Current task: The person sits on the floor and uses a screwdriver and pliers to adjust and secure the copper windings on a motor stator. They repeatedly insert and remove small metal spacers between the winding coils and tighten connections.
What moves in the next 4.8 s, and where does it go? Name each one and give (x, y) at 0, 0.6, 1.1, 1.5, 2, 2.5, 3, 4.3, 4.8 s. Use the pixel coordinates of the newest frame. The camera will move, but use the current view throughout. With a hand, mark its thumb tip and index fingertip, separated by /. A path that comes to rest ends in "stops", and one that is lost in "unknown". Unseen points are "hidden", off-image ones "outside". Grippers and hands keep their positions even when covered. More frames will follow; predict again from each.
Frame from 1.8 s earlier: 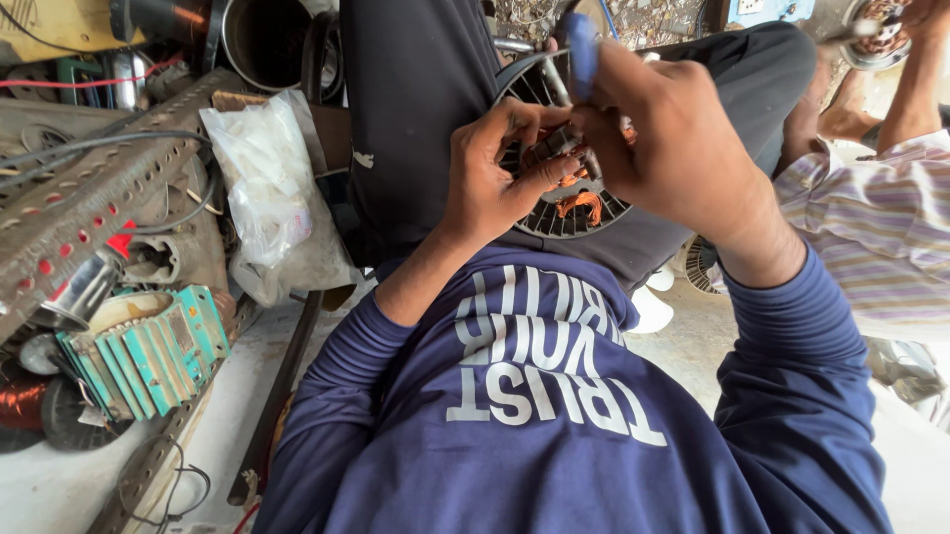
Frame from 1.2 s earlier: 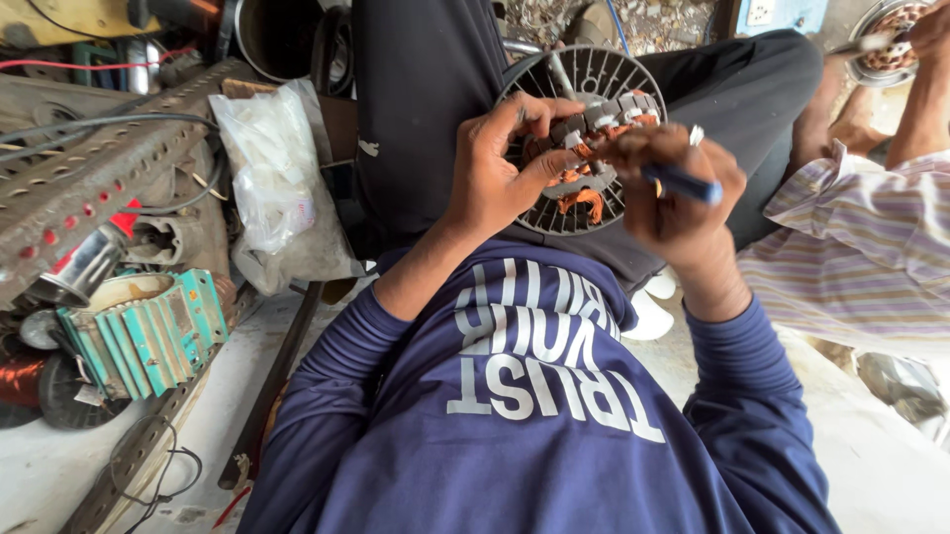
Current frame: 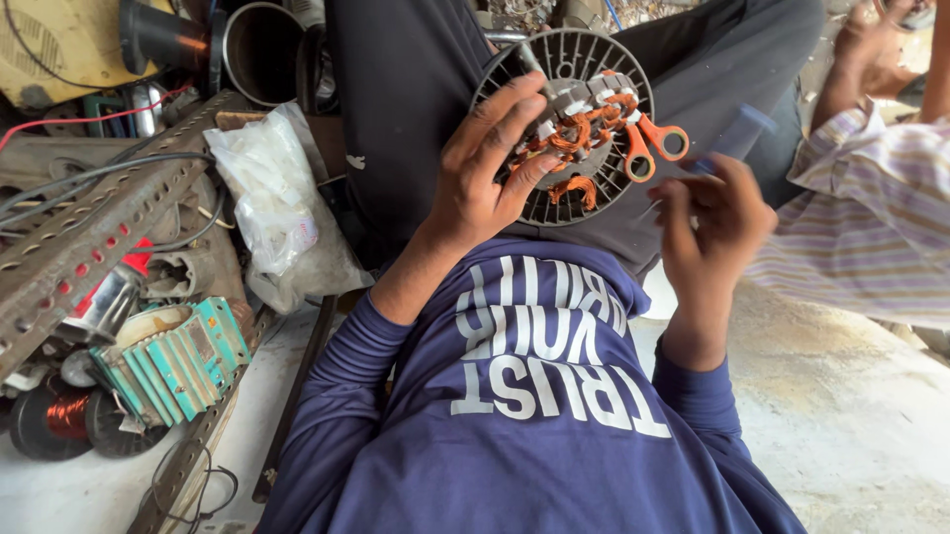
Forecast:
motor stator with copper windings: (576, 123) (578, 127) (575, 122) (571, 128) (573, 127) (570, 129) (568, 125) (569, 130) (553, 131)
blue-handled screwdriver: (715, 157) (609, 158) stops
small bundle of copper wire: (574, 190) (574, 190) (574, 190) (574, 190) (572, 188) (570, 187) (574, 185) (754, 63) hidden
left hand: (556, 157)/(532, 97) (564, 152)/(543, 95) (555, 140)/(548, 94) (550, 135)/(543, 90) (517, 118)/(525, 100) (484, 91)/(498, 79) (480, 99)/(492, 70) (514, 125)/(516, 89) (517, 129)/(520, 86)
right hand: (672, 182)/(687, 169) (600, 180)/(628, 157) (571, 142)/(583, 129) (610, 194)/(620, 188) (590, 209)/(587, 193) (579, 213)/(584, 188) (578, 199)/(591, 167) (741, 71)/(741, 73) unknown

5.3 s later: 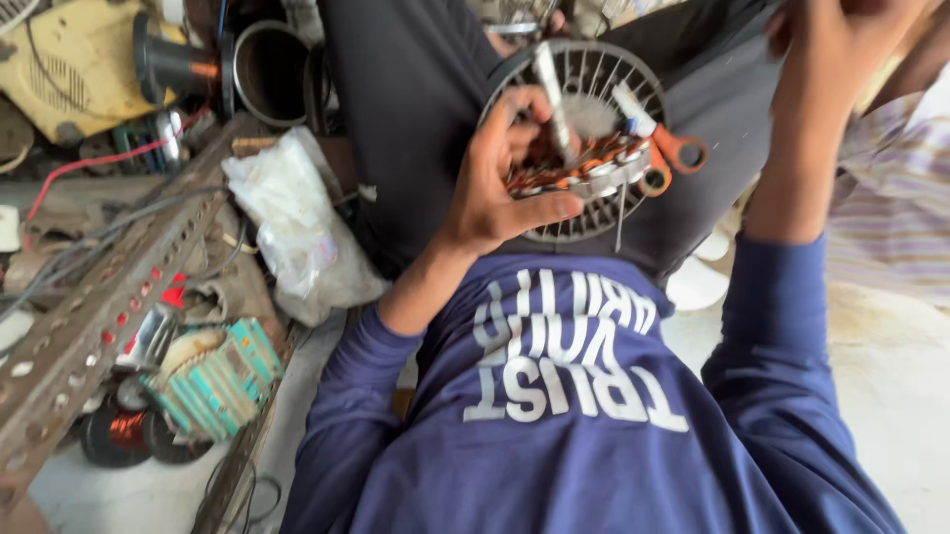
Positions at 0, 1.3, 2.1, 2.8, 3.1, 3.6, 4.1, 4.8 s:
motor stator with copper windings: (579, 168) (606, 188) (617, 193) (617, 182) (615, 183) (614, 186) (617, 185) (613, 175)
left hand: (572, 211)/(548, 119) (589, 243)/(568, 159) (612, 259)/(585, 166) (601, 239)/(578, 157) (597, 233)/(570, 156) (600, 232)/(571, 154) (592, 218)/(565, 152) (586, 209)/(561, 151)
right hand: outside (630, 231)/(635, 225) (634, 235)/(636, 229) (615, 246)/(616, 230) (617, 242)/(619, 250) (633, 197)/(635, 205) (670, 209)/(679, 207) (654, 232)/(663, 216)

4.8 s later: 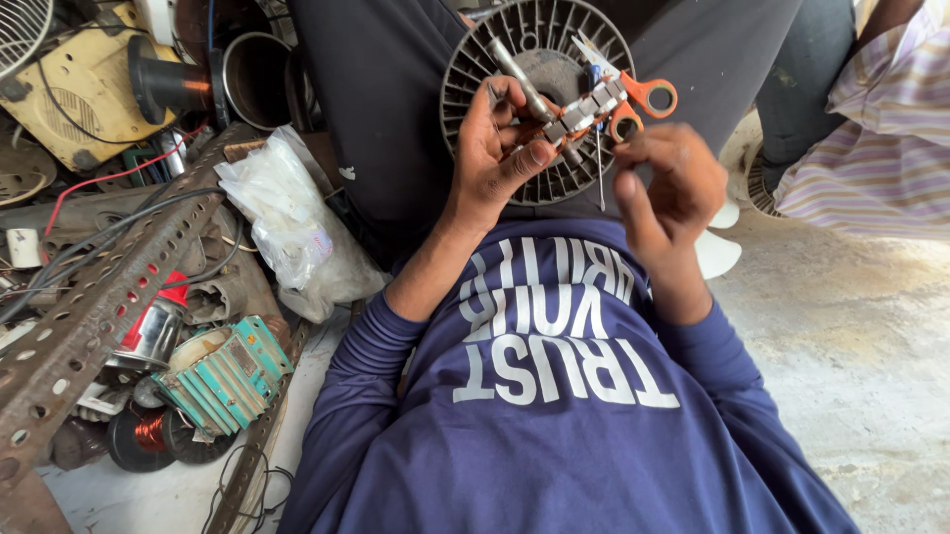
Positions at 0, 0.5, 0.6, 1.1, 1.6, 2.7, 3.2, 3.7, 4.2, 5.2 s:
motor stator with copper windings: (573, 119) (573, 119) (574, 117) (577, 130) (552, 111) (549, 103) (568, 132) stops
left hand: (544, 152)/(524, 104) (540, 149)/(525, 100) (537, 144)/(521, 100) (551, 148)/(530, 99) (533, 109)/(516, 80) (523, 85)/(518, 42) (586, 226)/(565, 174) (587, 231)/(544, 138) (581, 219)/(531, 101) (593, 222)/(556, 132)
right hand: (618, 170)/(623, 152) (536, 194)/(542, 189) (549, 201)/(560, 197) (595, 153)/(614, 139) (593, 93)/(595, 87) (632, 106)/(638, 75) (668, 120)/(656, 65) (660, 122)/(646, 73) (658, 122)/(635, 84) (651, 131)/(643, 98)

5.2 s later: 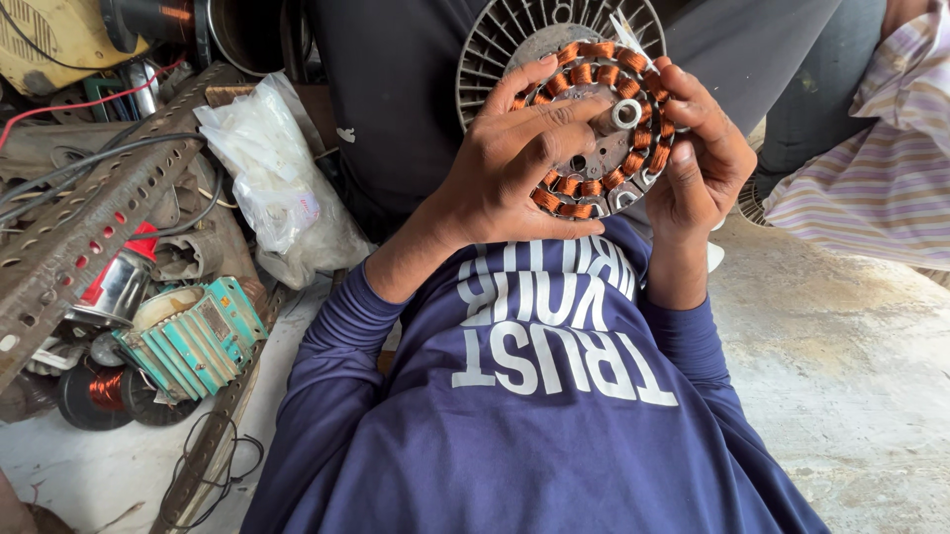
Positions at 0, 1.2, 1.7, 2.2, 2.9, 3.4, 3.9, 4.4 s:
motor stator with copper windings: (592, 131) (594, 138) (586, 96) (581, 101) (578, 104) (566, 125) (572, 125) (567, 96)
left hand: (606, 227)/(591, 132) (583, 188)/(556, 81) (555, 97)/(566, 56) (571, 73)/(592, 61) (581, 53)/(568, 57) unknown
right hand: (678, 142)/(676, 107) (674, 140)/(655, 98) (603, 95)/(627, 47) (590, 80)/(630, 46) (582, 84)/(621, 50) (610, 102)/(611, 71) (651, 104)/(640, 48) (608, 98)/(628, 87)

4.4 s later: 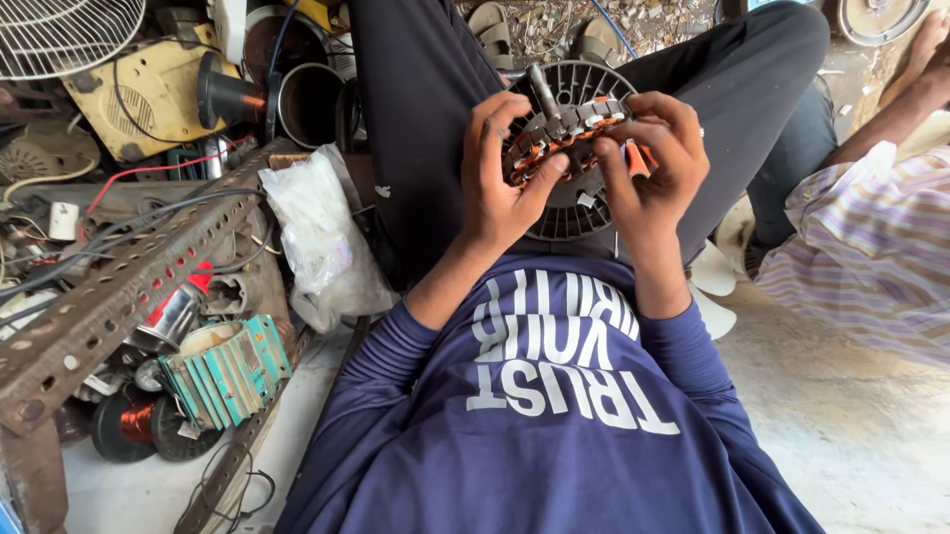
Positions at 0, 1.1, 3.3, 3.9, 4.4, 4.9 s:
motor stator with copper windings: (568, 139) (573, 141) (559, 157) (559, 160) (560, 168) (556, 174)
left hand: (562, 163)/(525, 111) (558, 231)/(557, 216) (564, 185)/(569, 175) (566, 185)/(574, 175) (560, 191)/(572, 183) (555, 214)/(566, 207)
right hand: (603, 140)/(618, 131) (667, 134)/(672, 114) unknown

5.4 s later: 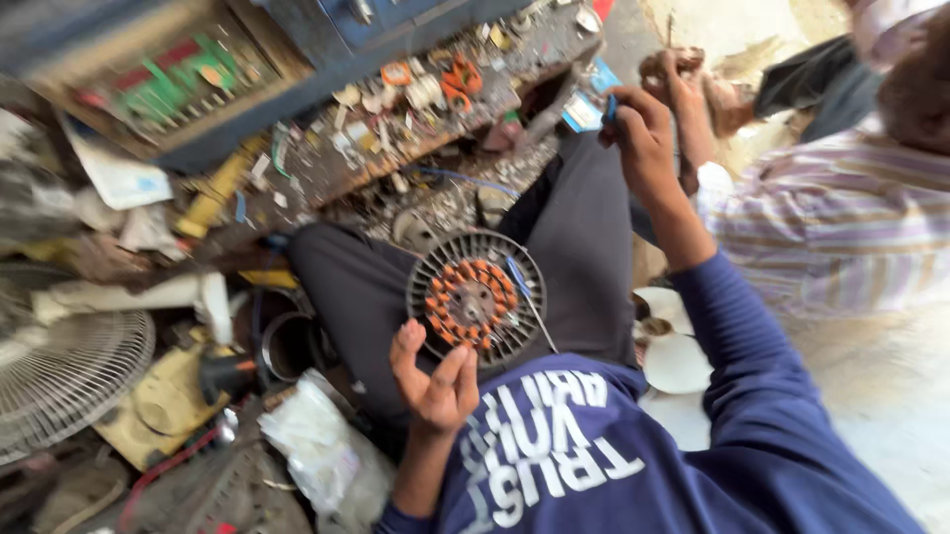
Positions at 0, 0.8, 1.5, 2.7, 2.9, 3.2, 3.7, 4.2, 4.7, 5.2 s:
motor stator with copper windings: (471, 303) (463, 291) (469, 301) (457, 292) (461, 293) (463, 292) (458, 286) stops
blue-handled screwdriver: (530, 298) (530, 298) (530, 298) (530, 298) (459, 245) (452, 242) (445, 254) stops
blue-handled pliers: (610, 110) (532, 302) (532, 295) (530, 251) (495, 239) (502, 230) (553, 297) (544, 310) (535, 306) (541, 291)
left hand: (469, 351)/(460, 346) (500, 309)/(503, 300) unknown
right hand: (615, 105)/(603, 93) (538, 309)/(527, 291) (543, 301)/(534, 280) (523, 268)/(533, 243) (507, 253)/(497, 234) (510, 242)/(506, 224) (565, 298)/(561, 298) (552, 316)/(540, 308) (545, 314)/(529, 303) (549, 290)/(539, 290)

